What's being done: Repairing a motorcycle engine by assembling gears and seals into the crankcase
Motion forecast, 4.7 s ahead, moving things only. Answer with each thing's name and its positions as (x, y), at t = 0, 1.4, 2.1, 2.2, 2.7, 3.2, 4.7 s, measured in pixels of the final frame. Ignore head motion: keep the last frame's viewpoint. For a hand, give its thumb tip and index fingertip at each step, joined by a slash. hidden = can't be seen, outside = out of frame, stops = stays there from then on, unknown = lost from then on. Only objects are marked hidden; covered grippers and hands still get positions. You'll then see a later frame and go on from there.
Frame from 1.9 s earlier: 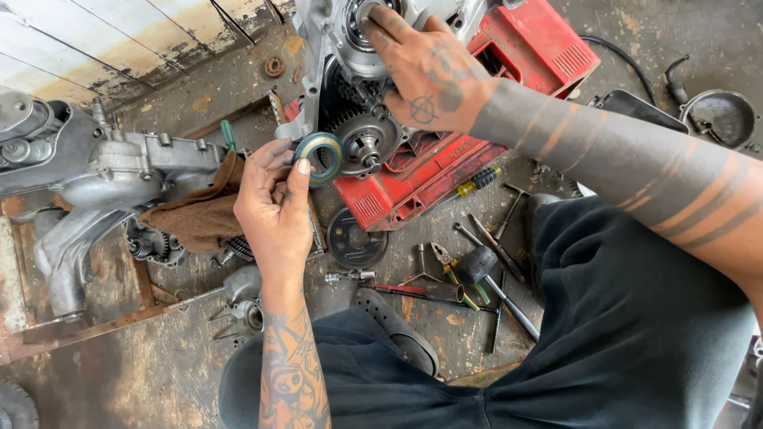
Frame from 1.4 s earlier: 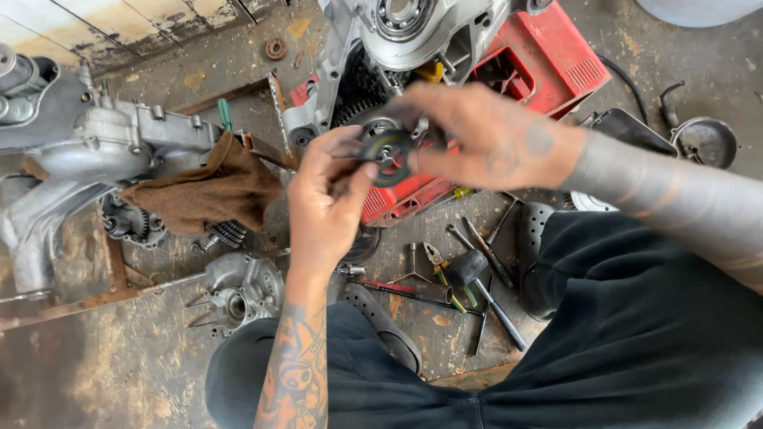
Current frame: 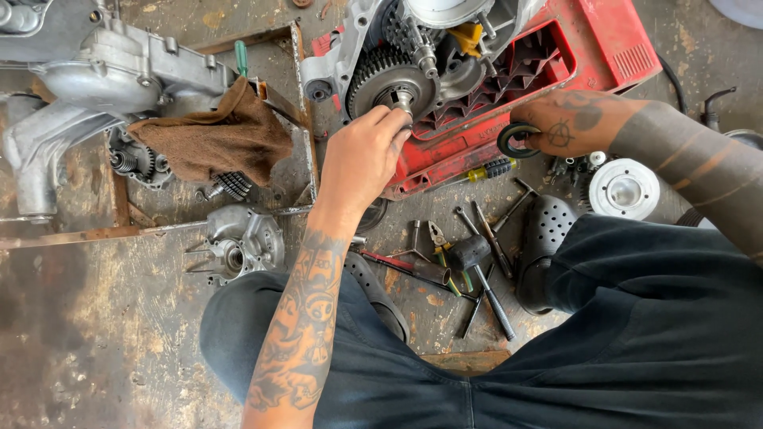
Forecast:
silver crankcase half with gears and bearing: (411, 42) (412, 49) (406, 43) (405, 43) (404, 47) (407, 50) (513, 55)
red plastic casing used as engine stand: (507, 101) (493, 101) (493, 102) (491, 102) (489, 102) (488, 100) (528, 136)
left hand: (404, 136)/(404, 126) (361, 102)/(333, 58) (362, 106)/(327, 67) (363, 107)/(327, 46) (360, 101)/(335, 65) (352, 99)/(328, 56) (400, 25)/(409, 11)
right hand: (531, 140)/(528, 137) (545, 128)/(537, 118) (542, 134)/(535, 127) (540, 134)/(535, 127) (539, 135)/(531, 124) (526, 143)/(528, 125) (505, 267)/(495, 247)

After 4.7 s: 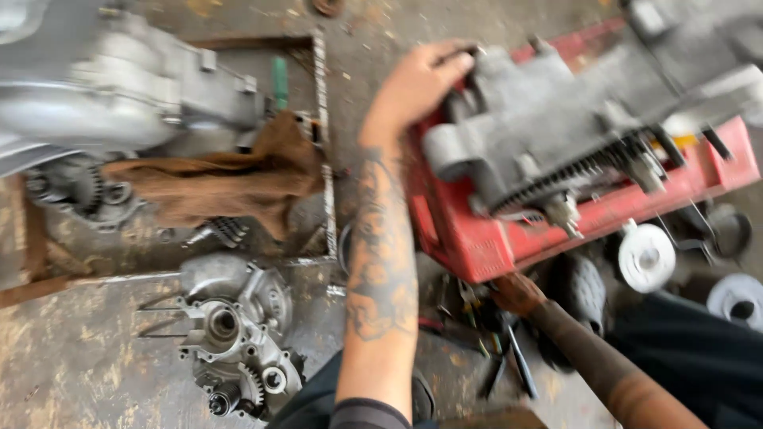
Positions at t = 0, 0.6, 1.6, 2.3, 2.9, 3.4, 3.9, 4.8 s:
silver crankcase half with gears and bearing: (584, 119) (546, 116) (491, 113) (519, 117) (483, 89) (469, 75) (480, 87) (472, 83)
red plastic casing used as engine stand: (572, 209) (572, 209) (550, 168) (543, 152) (519, 125) (583, 123) stops
left hand: (466, 65)/(469, 45) (473, 48)/(460, 46) (430, 68)/(413, 59) (439, 109)/(418, 97) (416, 127)/(393, 117) (400, 116)/(381, 111) (418, 113)/(357, 94) (395, 115)/(364, 92)
right hand: (492, 291)/(482, 270) (608, 225)/(599, 220) (598, 155)/(650, 144) (613, 89)/(620, 70) (586, 68)/(605, 46) (604, 135)/(583, 136) (549, 179)/(551, 184) (553, 169)/(548, 193)

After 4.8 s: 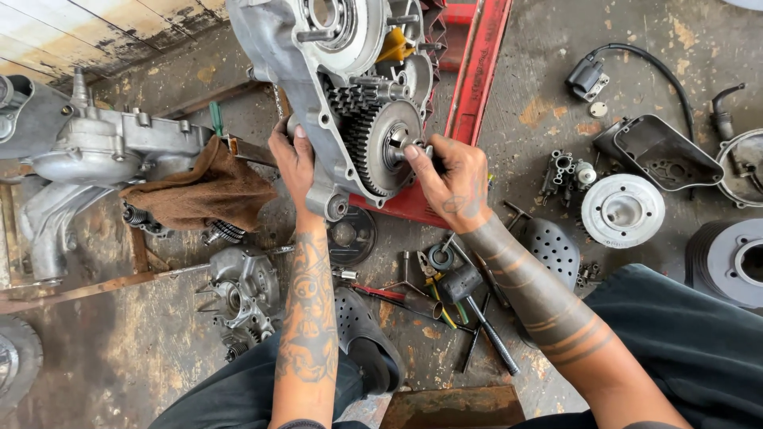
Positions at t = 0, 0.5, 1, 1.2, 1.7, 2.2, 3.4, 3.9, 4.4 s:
silver crankcase half with gears and bearing: (340, 89) (333, 85) (334, 89) (332, 89) (330, 91) (323, 84) (324, 89) stops
left hand: (302, 129)/(291, 116) (299, 133)/(293, 122) (298, 136)/(294, 123) (296, 136)/(294, 124) (296, 137)/(292, 126) (292, 138)/(293, 127) (292, 140)/(277, 124) (289, 141)/(272, 122) (286, 138)/(272, 123)
right hand: (413, 149)/(429, 172) (416, 146)/(429, 173) (394, 163)/(421, 155) (388, 164)/(415, 149) (393, 163)/(408, 156) (386, 165)/(408, 156) (389, 163)/(405, 144) (386, 163)/(401, 150) (403, 157)/(409, 157)

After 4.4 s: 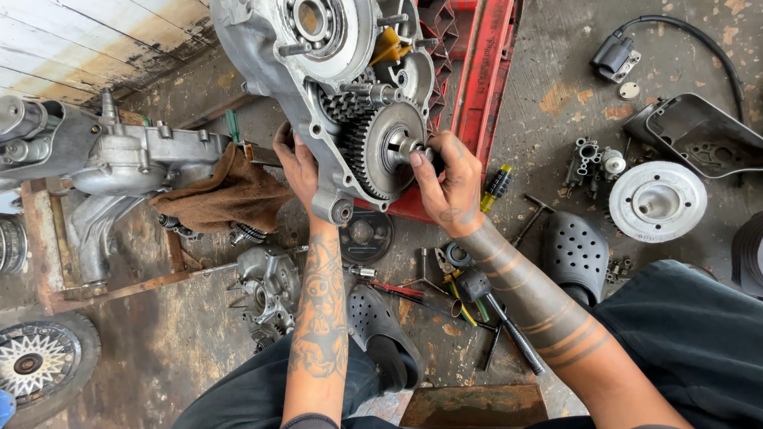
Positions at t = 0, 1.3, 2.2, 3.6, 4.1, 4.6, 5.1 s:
silver crankcase half with gears and bearing: (330, 89) (337, 92) (334, 98) (357, 59) (376, 55) stops
red plastic casing used as engine stand: (459, 89) (459, 89) (459, 89) (421, 135) (402, 128) (413, 127) (404, 120)
left hand: (299, 137)/(286, 122) (303, 138)/(296, 125) (310, 136)/(295, 127) (307, 150)/(309, 134) (318, 146)/(328, 128) (320, 144)/(332, 126) (334, 155)/(341, 138)
right hand: (413, 154)/(421, 154) (397, 162)/(416, 138) (403, 161)/(419, 136) (488, 127)/(502, 105) (496, 106)/(517, 77) (509, 94)/(530, 59) (498, 94)/(529, 52)

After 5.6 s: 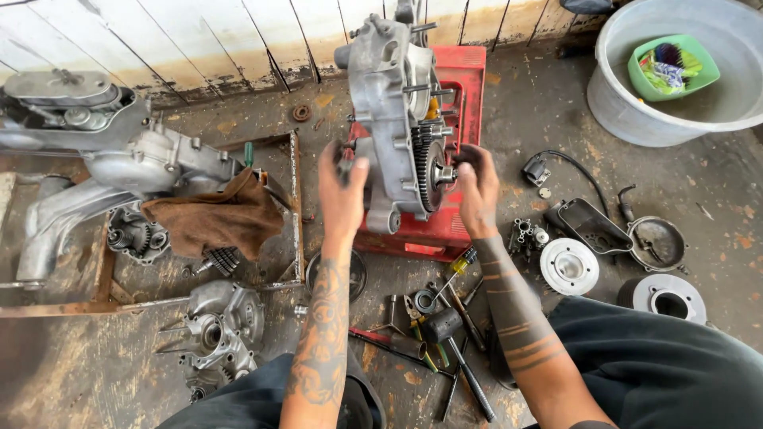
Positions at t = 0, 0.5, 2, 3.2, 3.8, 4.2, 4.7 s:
left hand: (365, 158)/(335, 142) (424, 165)/(363, 132) (408, 154)/(376, 127) (373, 139)/(377, 128) stops
right hand: (462, 163)/(463, 144) (443, 133)/(442, 120) (448, 123)/(446, 117) (432, 135)/(441, 124) (456, 129)/(452, 126) (438, 131)/(445, 128) (434, 137)/(443, 118)

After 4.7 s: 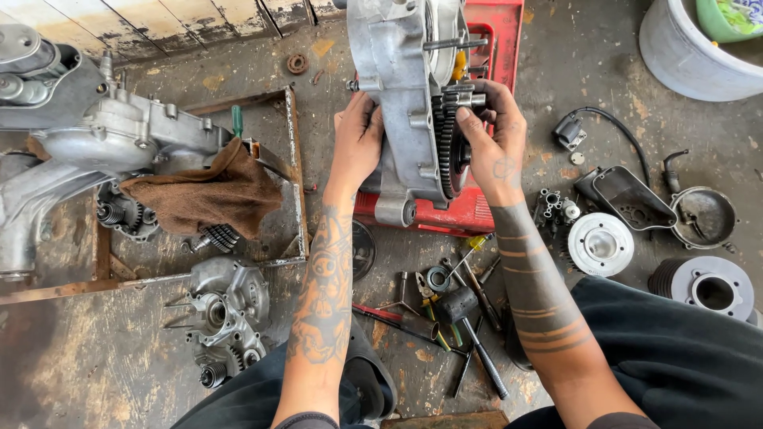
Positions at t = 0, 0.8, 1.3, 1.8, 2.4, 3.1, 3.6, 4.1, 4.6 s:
silver crankcase half with gears and bearing: (408, 95) (408, 95) (405, 98) (405, 98) (401, 93) (398, 95) (391, 86) stops
left hand: (385, 109)/(390, 90) (387, 110)/(391, 99) (386, 110)/(393, 99) (382, 108)/(387, 100) (378, 112)/(380, 105) (377, 112)/(379, 106) (373, 116)/(377, 98) stops
right hand: (457, 109)/(469, 83) (459, 101)/(463, 95) (455, 102)/(461, 100) (450, 98)/(464, 93) (454, 97)/(466, 89) (452, 103)/(462, 84) (450, 97)/(461, 85) (448, 96)/(461, 88) (446, 96)/(459, 91)

